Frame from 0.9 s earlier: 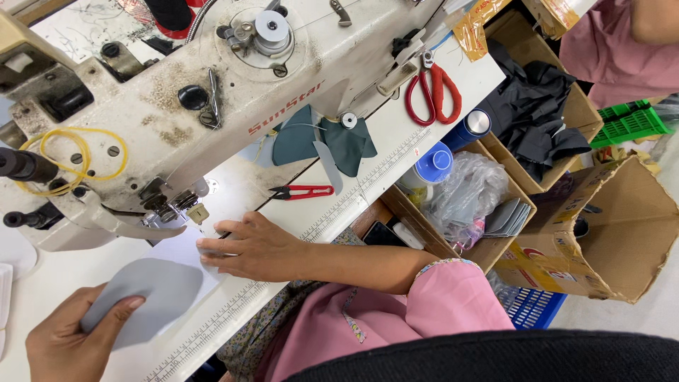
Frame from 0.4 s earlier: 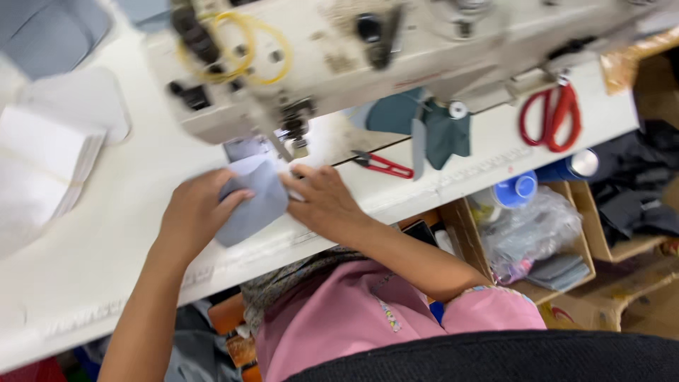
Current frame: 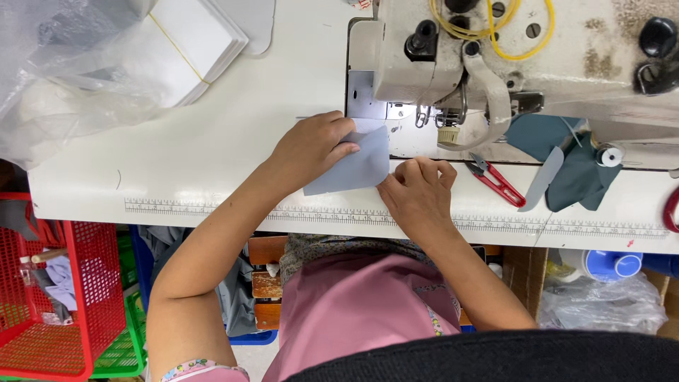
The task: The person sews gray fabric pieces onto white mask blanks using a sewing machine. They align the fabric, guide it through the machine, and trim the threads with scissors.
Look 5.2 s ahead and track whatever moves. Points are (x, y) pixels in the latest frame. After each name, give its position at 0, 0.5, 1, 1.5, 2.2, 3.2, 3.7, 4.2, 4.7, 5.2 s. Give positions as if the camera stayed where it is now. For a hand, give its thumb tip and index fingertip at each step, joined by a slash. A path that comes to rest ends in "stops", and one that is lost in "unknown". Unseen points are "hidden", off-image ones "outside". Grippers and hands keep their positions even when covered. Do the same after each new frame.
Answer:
gray fabric piece with rounded corners: (346, 159) (343, 156) (340, 157) (342, 154) (343, 154) (341, 138) (350, 110) (348, 105) (349, 83) (344, 74)
left hand: (354, 146)/(345, 143) (356, 141)/(345, 138) (358, 134)/(352, 136) (361, 133)/(353, 131) (362, 132)/(355, 120) (368, 152)/(376, 144) (373, 123)/(378, 112) (373, 118)/(372, 111) (373, 95)/(376, 87) (363, 84)/(370, 73)
right hand: (384, 180)/(388, 184) (377, 183)/(372, 165) (375, 186)/(366, 169) (373, 185)/(367, 171) (375, 184)/(368, 170) (387, 174)/(384, 169) (406, 145)/(397, 141) (402, 150)/(392, 136) (395, 148)/(385, 124) (413, 137)/(406, 122)

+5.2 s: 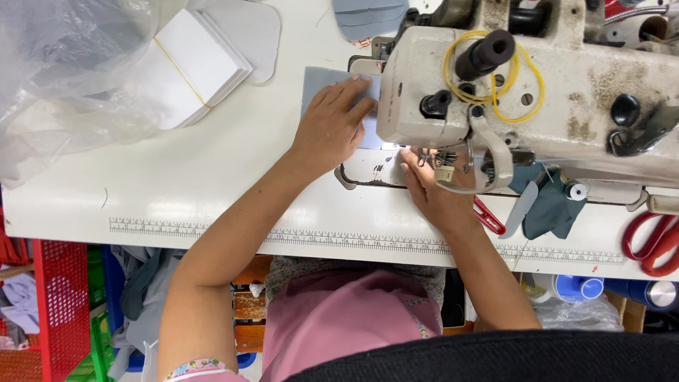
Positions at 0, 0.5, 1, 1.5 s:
gray fabric piece with rounded corners: (348, 108) (343, 202) stops
left hand: (363, 117)/(371, 109) (350, 218)/(361, 214) (357, 209)/(366, 185) (360, 209)/(364, 184)
right hand: (409, 170)/(404, 157) (372, 212)/(368, 192) (385, 212)/(380, 201) (397, 192)/(389, 187)

